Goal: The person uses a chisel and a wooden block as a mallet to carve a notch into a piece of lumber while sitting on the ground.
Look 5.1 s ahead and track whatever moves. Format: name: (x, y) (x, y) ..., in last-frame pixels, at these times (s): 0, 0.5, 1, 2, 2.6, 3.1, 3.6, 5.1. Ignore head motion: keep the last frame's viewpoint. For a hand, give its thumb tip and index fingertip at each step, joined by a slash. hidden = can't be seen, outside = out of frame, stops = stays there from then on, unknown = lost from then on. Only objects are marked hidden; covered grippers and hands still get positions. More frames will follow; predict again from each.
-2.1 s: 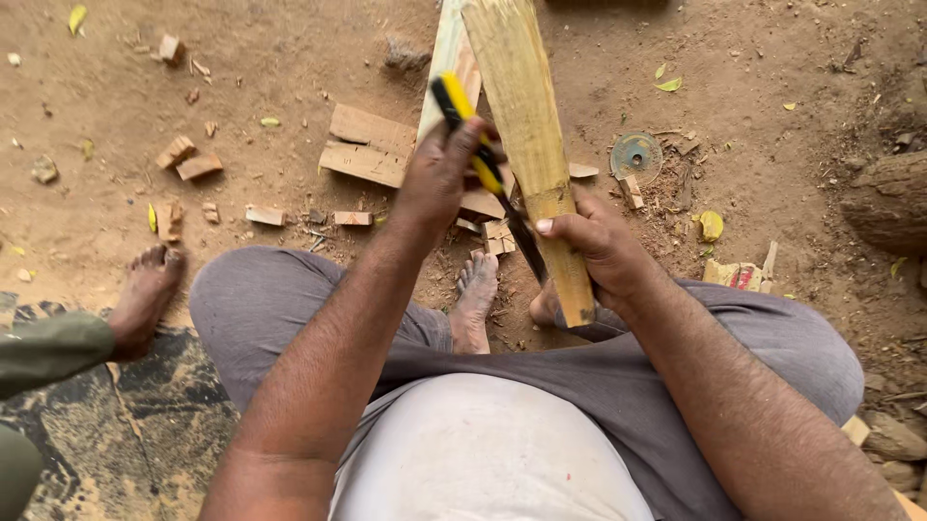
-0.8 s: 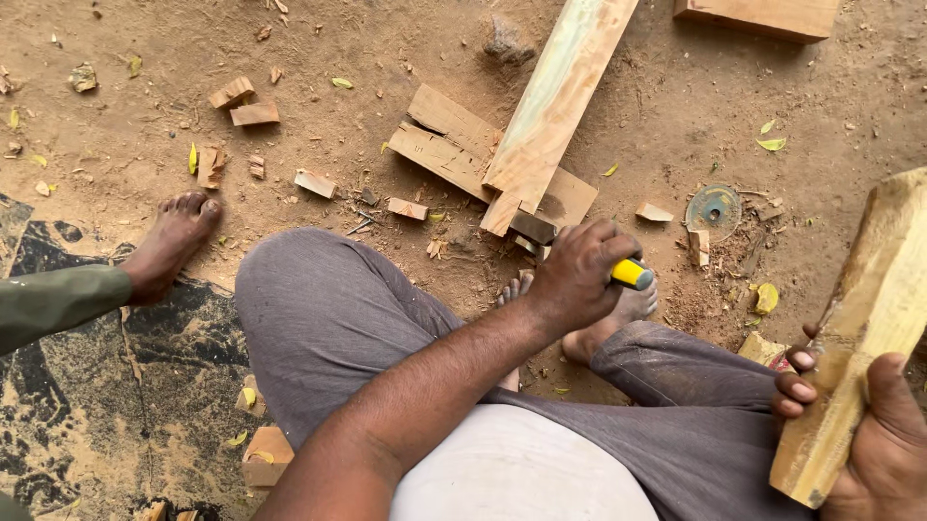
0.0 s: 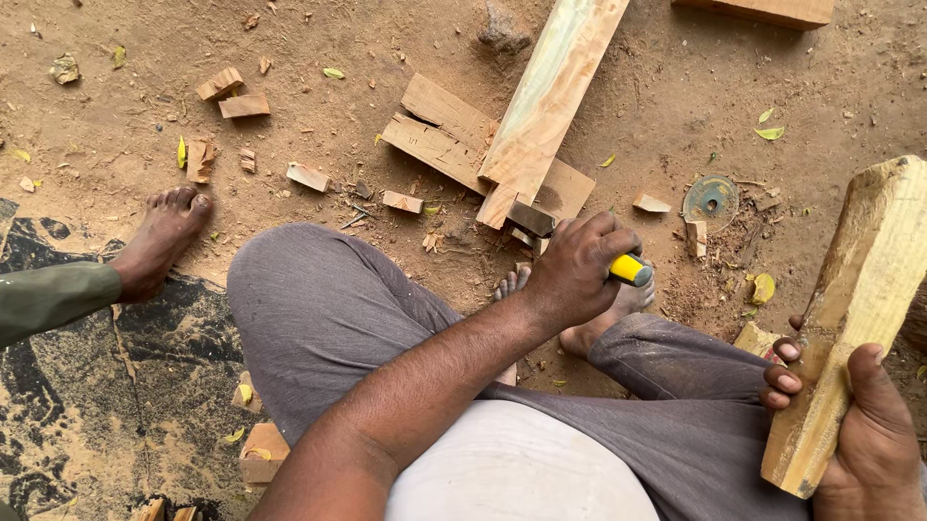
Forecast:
yellow and black handled chisel: (588, 250) (597, 231) (586, 233) (540, 202) (580, 200) (562, 209) (546, 218) (524, 212)
tapered yellow wooden mallet block: (852, 318) (853, 319) (878, 391) (734, 220) (788, 251) (616, 230) (623, 216) (623, 225)
left hand: (651, 296)/(638, 248) (633, 245)/(640, 226) (627, 246)/(629, 236) (570, 226)/(563, 211) (604, 225)/(600, 213) (582, 238)/(581, 226) (578, 230)/(572, 207) (558, 220)/(556, 207)
right hand: (877, 355)/(809, 336) (876, 348)/(806, 336) (805, 395)/(842, 364) (693, 377)/(725, 331) (723, 374)/(752, 327) (618, 328)/(651, 302) (617, 332)/(647, 299) (619, 336)/(645, 284)

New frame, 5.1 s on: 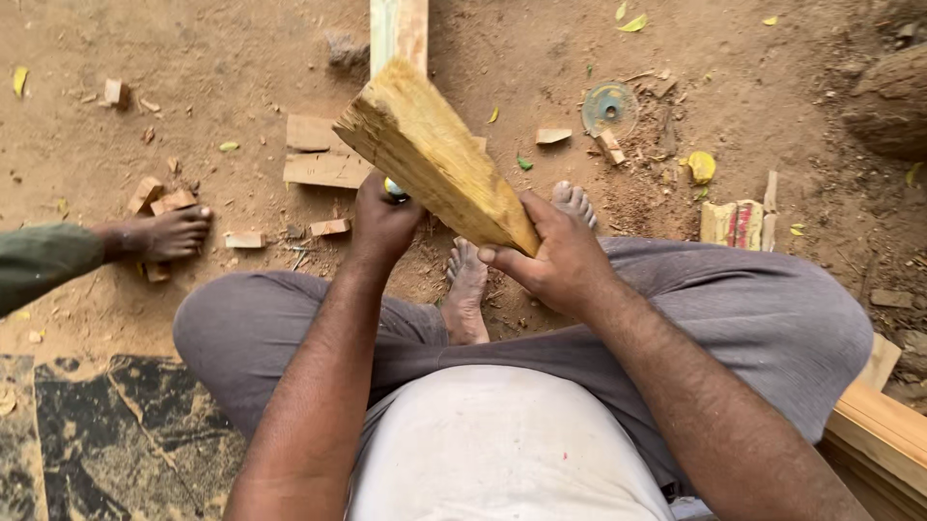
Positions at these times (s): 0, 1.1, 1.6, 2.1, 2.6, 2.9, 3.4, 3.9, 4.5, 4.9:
yellow and black handled chisel: (394, 190) hidden hidden (364, 181) (388, 184) (379, 186) (365, 188) (351, 191) (454, 209) (426, 183)
tapered yellow wooden mallet block: (437, 159) (431, 172) (439, 173) (443, 157) (454, 137) (426, 169) (427, 182) (439, 186) (547, 149) (609, 173)
left hand: (425, 181)/(422, 171) (440, 190)/(427, 168) (443, 191)/(437, 174) (400, 181)/(392, 164) (421, 189)/(406, 179) (437, 188)/(429, 181) (437, 193)/(435, 168) (372, 188)/(347, 168) (480, 188)/(479, 177) (451, 166)/(434, 162)
right hand: (480, 253)/(499, 198) (477, 251)/(500, 197) (474, 252)/(501, 204) (476, 242)/(498, 219) (503, 254)/(512, 220) (473, 248)/(491, 206) (478, 255)/(499, 216) (478, 266)/(502, 238) (552, 197)/(557, 199) (598, 220)/(609, 187)

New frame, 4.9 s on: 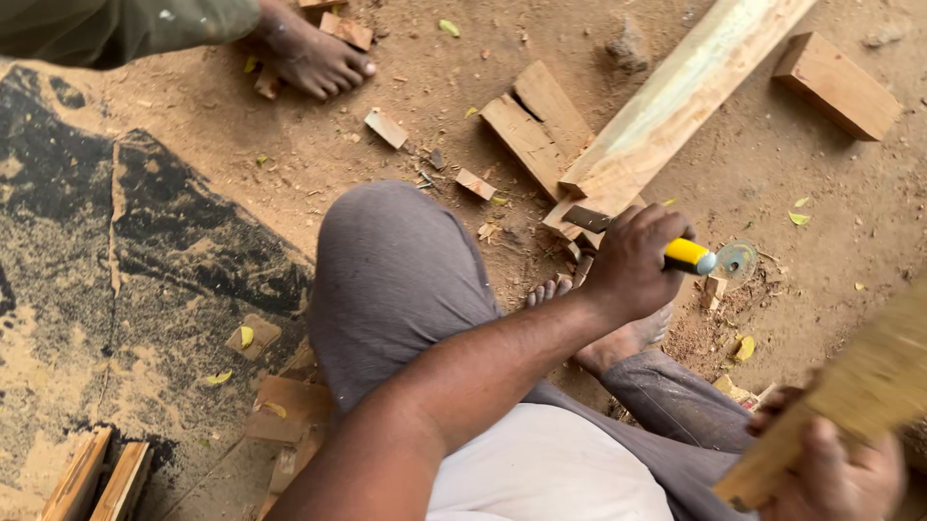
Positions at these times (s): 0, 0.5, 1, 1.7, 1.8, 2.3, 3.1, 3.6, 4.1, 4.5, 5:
yellow and black handled chisel: (649, 243) (635, 226) (651, 244) (625, 234) (624, 233) (639, 226) (712, 352) (740, 345) (871, 405) (873, 419) (826, 400)
tapered yellow wooden mallet block: (847, 398) (716, 303) (807, 330) (733, 299) (716, 308) (714, 308) (784, 365) (796, 385) (923, 452) (920, 465) (874, 438)
long pale lumber with notched ends: (713, 61) (713, 61) (713, 61) (713, 61) (713, 61) (713, 61) (713, 61) (773, 56) (756, 55) (781, 92) (781, 102)
left hand: (685, 254)/(684, 241) (676, 234)/(671, 233) (673, 265)/(679, 243) (667, 237)/(661, 237) (660, 235)/(657, 240) (673, 232)/(656, 238) (772, 349)/(766, 335) (614, 186)/(598, 184) (593, 201)/(560, 211) (565, 254)/(542, 210) (620, 274)/(615, 227)
right hand: (816, 423)/(814, 396) (694, 377)/(716, 366) (754, 416)/(754, 385) (709, 381)/(742, 367) (717, 391)/(747, 375) (686, 390)/(701, 371) (761, 393)/(723, 360) (787, 427)/(745, 395) (913, 473)/(861, 431) (914, 483)/(860, 438) (870, 470)/(820, 426)

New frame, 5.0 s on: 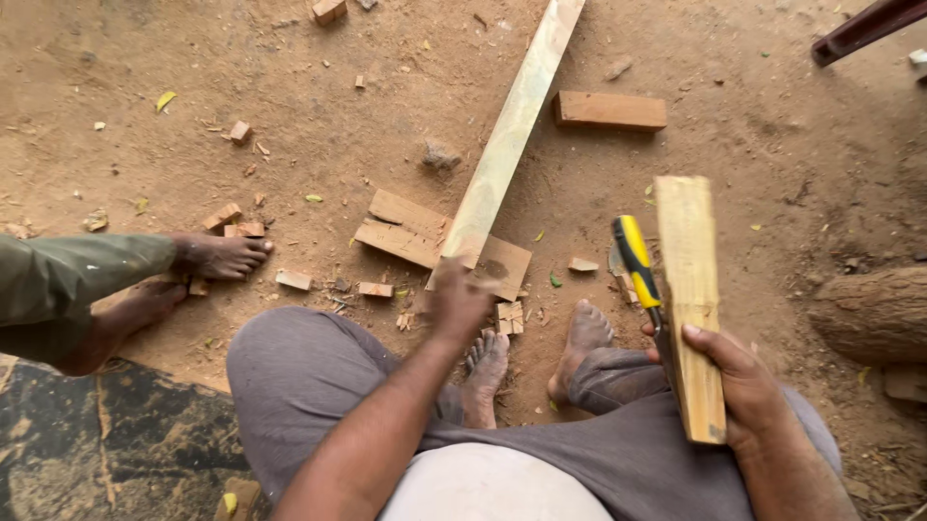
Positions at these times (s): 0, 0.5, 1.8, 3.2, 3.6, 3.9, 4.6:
yellow and black handled chisel: (647, 294) (503, 257) (440, 248) hidden (430, 252) hidden hidden
tapered yellow wooden mallet block: (691, 301) (613, 315) (527, 266) (507, 225) (509, 211) (484, 246) (481, 251)
long pale lumber with notched ends: (510, 137) (530, 134) stops
left hand: (485, 288)/(469, 260) (518, 243)/(509, 247) (467, 257)/(464, 238) (478, 254)/(469, 246) (456, 260)/(449, 250) (446, 241)/(439, 228) (452, 240)/(449, 224)
right hand: (694, 323)/(667, 316) (620, 357)/(603, 336) (530, 319)/(545, 300) (541, 317)/(556, 266) (542, 303)/(562, 268) (531, 317)/(543, 280) (521, 320)/(537, 287)

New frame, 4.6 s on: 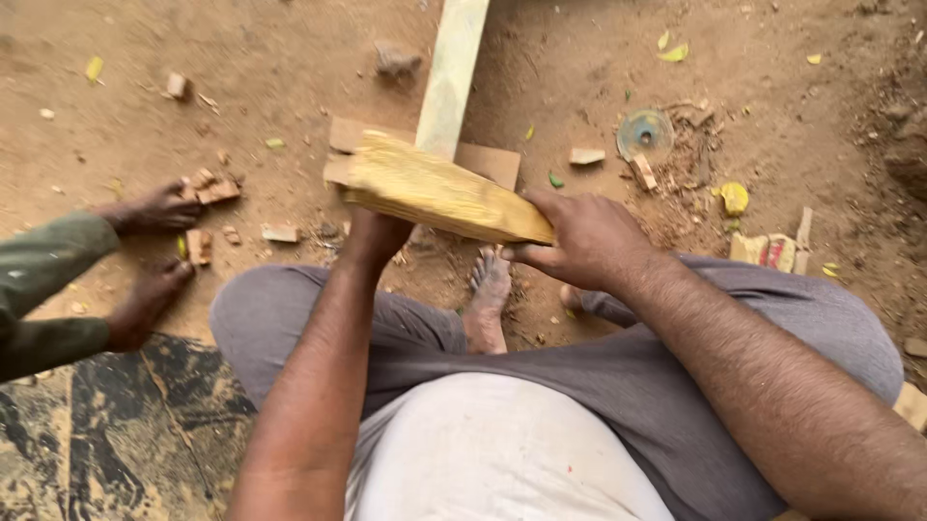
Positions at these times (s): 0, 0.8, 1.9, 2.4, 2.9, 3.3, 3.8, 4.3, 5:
yellow and black handled chisel: hidden (385, 250) (407, 265) (407, 259) (408, 256) (402, 257) (399, 254) (410, 251) (421, 261)
tapered yellow wooden mallet block: (442, 192) (504, 173) (448, 341) (448, 343) (435, 360) (443, 349) (457, 308) (446, 369) (472, 304)
left hand: (423, 181)/(415, 162) (404, 264)/(384, 243) (435, 298)/(424, 275) (435, 293)/(421, 272) (434, 285)/(423, 264) (422, 276)/(420, 259) (420, 277)/(416, 263) (424, 274)/(426, 257) (439, 288)/(438, 268)
right hand: (505, 260)/(523, 213) (535, 222)/(562, 197) (538, 329)/(506, 280) (534, 330)/(518, 285) (529, 325)/(508, 289) (527, 321)/(513, 285) (530, 317)/(526, 282) (537, 329)/(518, 287) (555, 314)/(547, 266)

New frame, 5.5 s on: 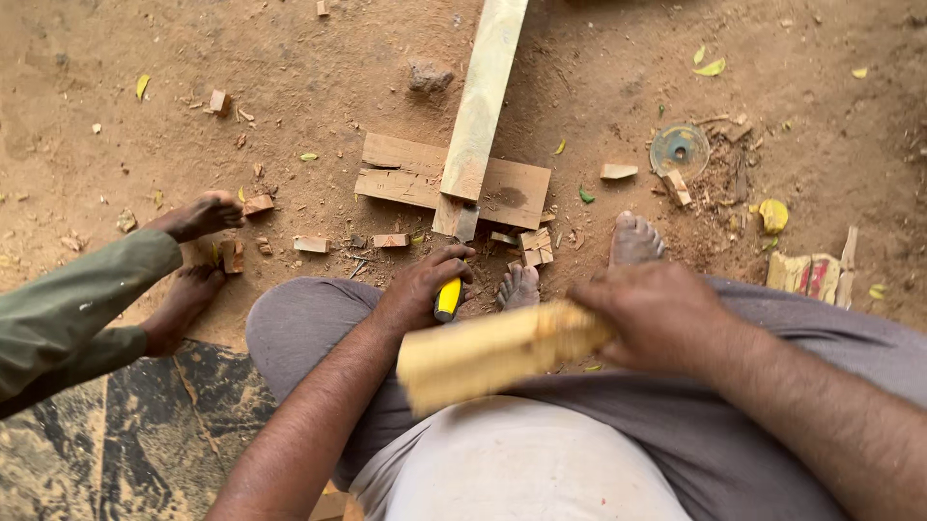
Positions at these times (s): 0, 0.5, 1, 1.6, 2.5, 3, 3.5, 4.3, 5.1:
yellow and black handled chisel: (453, 272) (451, 268) (434, 240) (436, 216) (438, 184) (446, 192) (454, 200) (436, 194) (408, 152)
tapered yellow wooden mallet block: (500, 355) (510, 358) (546, 285) (492, 223) (530, 164) (484, 219) (510, 153) (488, 163) (529, 175)
left hand: (467, 310)/(463, 282) (465, 299)/(465, 282) (461, 248)/(456, 230) (470, 213)/(471, 199) (439, 175)/(422, 162) (485, 195)/(481, 175) (474, 201)/(466, 176) (469, 194)/(463, 182) (443, 171)/(427, 161)
right hand: (602, 331)/(594, 301) (572, 356)/(559, 308) (620, 319)/(625, 272) (585, 300)/(606, 227) (576, 254)/(597, 220) (578, 299)/(595, 231) (584, 258)/(610, 215) (564, 278)/(589, 213) (559, 257)/(568, 242)

